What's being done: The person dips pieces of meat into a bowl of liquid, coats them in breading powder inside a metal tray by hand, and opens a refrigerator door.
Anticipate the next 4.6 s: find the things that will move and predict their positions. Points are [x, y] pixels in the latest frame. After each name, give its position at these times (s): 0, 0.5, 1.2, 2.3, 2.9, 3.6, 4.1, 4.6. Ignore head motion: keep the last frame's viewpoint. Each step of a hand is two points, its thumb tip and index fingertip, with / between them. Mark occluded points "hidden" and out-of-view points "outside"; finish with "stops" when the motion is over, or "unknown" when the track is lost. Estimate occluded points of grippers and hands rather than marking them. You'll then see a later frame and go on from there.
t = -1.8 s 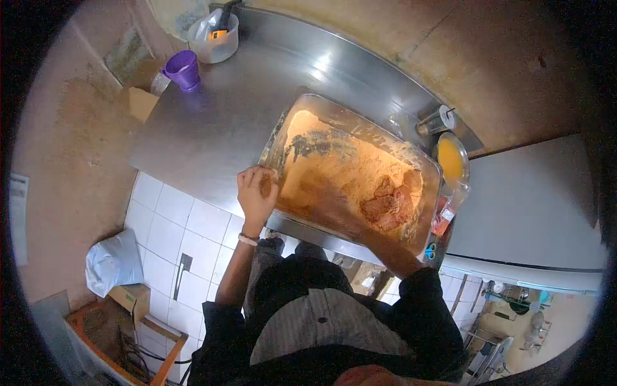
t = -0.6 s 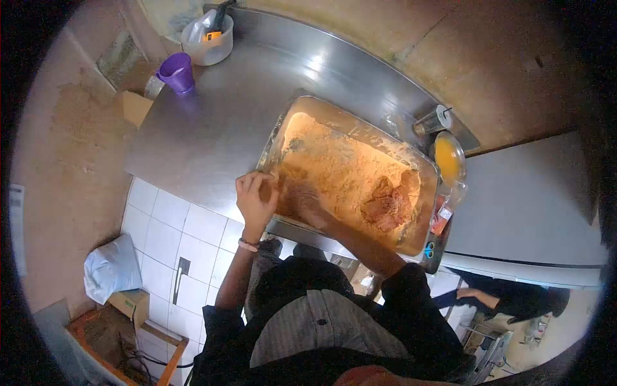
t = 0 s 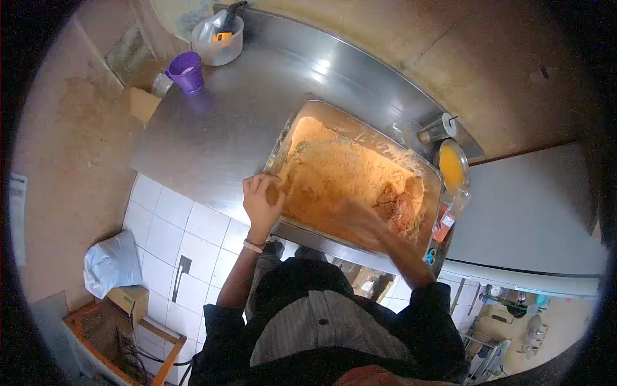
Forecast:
breaded meat piece: hidden [308, 160] [364, 175] [417, 173] [447, 162] [461, 165] [397, 166] [302, 188]
right hand: [324, 205]/[316, 199] [293, 172]/[293, 169] [347, 184]/[343, 173] [436, 179]/[440, 172] [450, 169]/[452, 170] [480, 158]/[484, 161] [399, 176]/[395, 172] [309, 211]/[308, 205]

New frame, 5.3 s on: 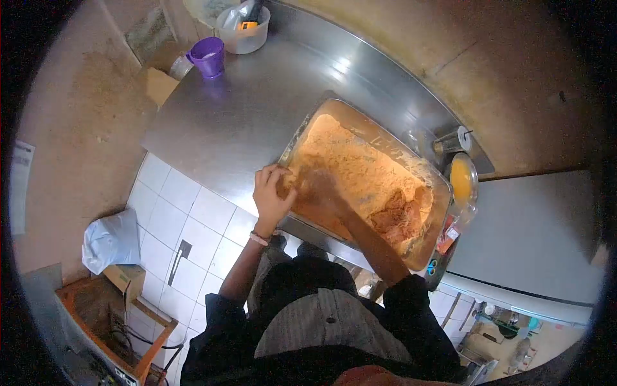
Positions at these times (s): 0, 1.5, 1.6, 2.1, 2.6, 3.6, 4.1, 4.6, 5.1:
breaded meat piece: [307, 179] hidden hidden [351, 170] [300, 187] [355, 135] [325, 191] [301, 191] hidden
right hand: [305, 193]/[302, 178] [301, 177]/[309, 166] [304, 189]/[311, 174] [341, 179]/[344, 172] [290, 197]/[288, 189] [345, 148]/[343, 139] [319, 202]/[319, 196] [309, 199]/[301, 193] [392, 185]/[391, 183]

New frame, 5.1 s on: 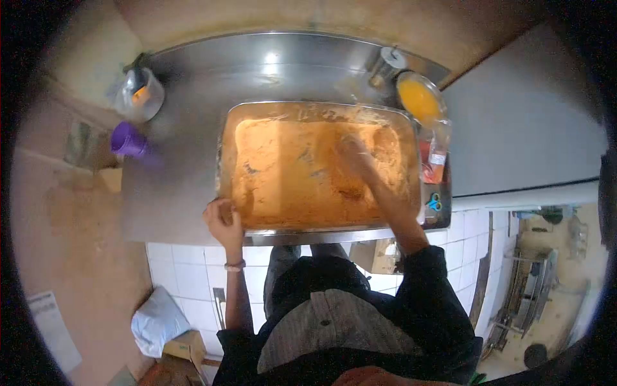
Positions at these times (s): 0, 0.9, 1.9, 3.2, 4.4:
breaded meat piece: hidden hidden hidden [257, 191] [267, 169]
right hand: [340, 148]/[340, 146] [335, 199]/[325, 187] [347, 197]/[343, 180] [251, 199]/[249, 195] [249, 203]/[245, 196]

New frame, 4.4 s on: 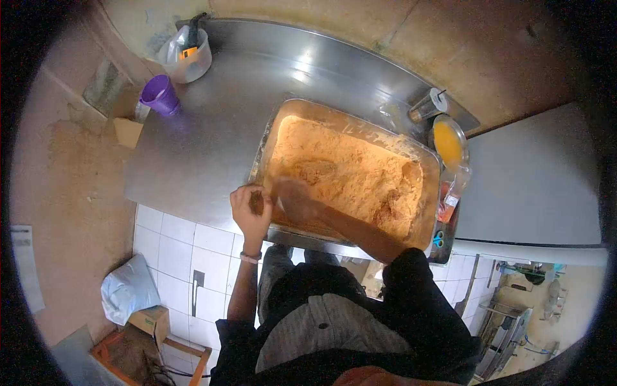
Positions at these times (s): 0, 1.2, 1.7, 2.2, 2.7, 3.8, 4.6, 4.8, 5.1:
breaded meat piece: [314, 171] [309, 182] [319, 163] [301, 164] [281, 166] [285, 162] stops
left hand: [266, 197]/[261, 191] [266, 196]/[261, 191] [266, 197]/[261, 190] [265, 197]/[260, 191] [265, 196]/[262, 191] [312, 220]/[297, 201] [360, 245]/[360, 235] [308, 208]/[301, 192] [275, 200]/[265, 183]
right hand: [275, 198]/[271, 189] [305, 184]/[307, 173] [343, 197]/[344, 188] [303, 210]/[297, 200] [290, 184]/[283, 169] [321, 177]/[323, 155] [381, 179]/[382, 172] [392, 185]/[395, 184] [388, 195]/[387, 188]

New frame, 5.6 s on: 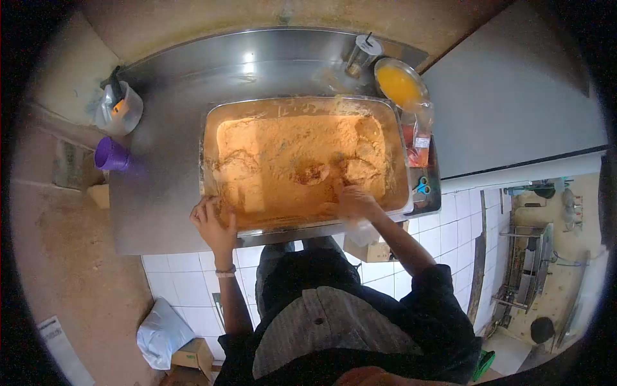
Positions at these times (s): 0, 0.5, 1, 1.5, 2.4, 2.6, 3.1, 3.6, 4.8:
reddish meat piece: [310, 174] [310, 174] [310, 174] [310, 174] [310, 174] [309, 175] [323, 180] [329, 193] [316, 191]
small meat piece: [366, 129] [366, 129] [366, 129] [371, 129] [320, 137] [295, 141] stops
right hand: [327, 209]/[336, 197] [256, 226]/[251, 220] [251, 211]/[246, 203] [363, 131]/[367, 123] [332, 142]/[333, 138] [301, 184]/[300, 180] [310, 191]/[313, 186] [242, 216]/[241, 208] [309, 204]/[306, 196]

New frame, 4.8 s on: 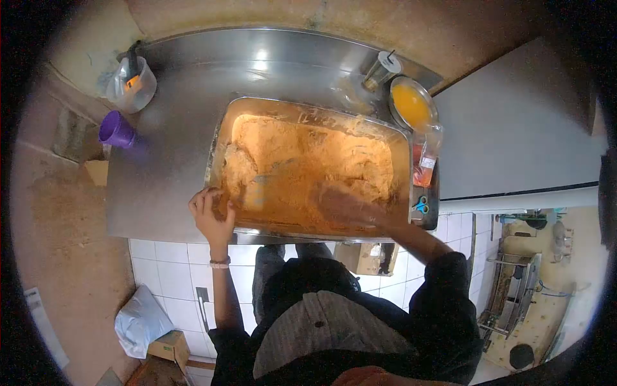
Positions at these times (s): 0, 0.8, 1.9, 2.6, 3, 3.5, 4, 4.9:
reddish meat piece: [326, 196] [341, 192] [331, 183] [376, 157] [419, 105] [416, 101] [425, 107] [305, 192]
right hand: [316, 208]/[313, 200] [336, 206]/[335, 197] [327, 191]/[321, 180] [369, 181]/[364, 160] [419, 102]/[420, 100] [419, 94]/[423, 94] [431, 104]/[432, 102] [378, 165]/[374, 152]

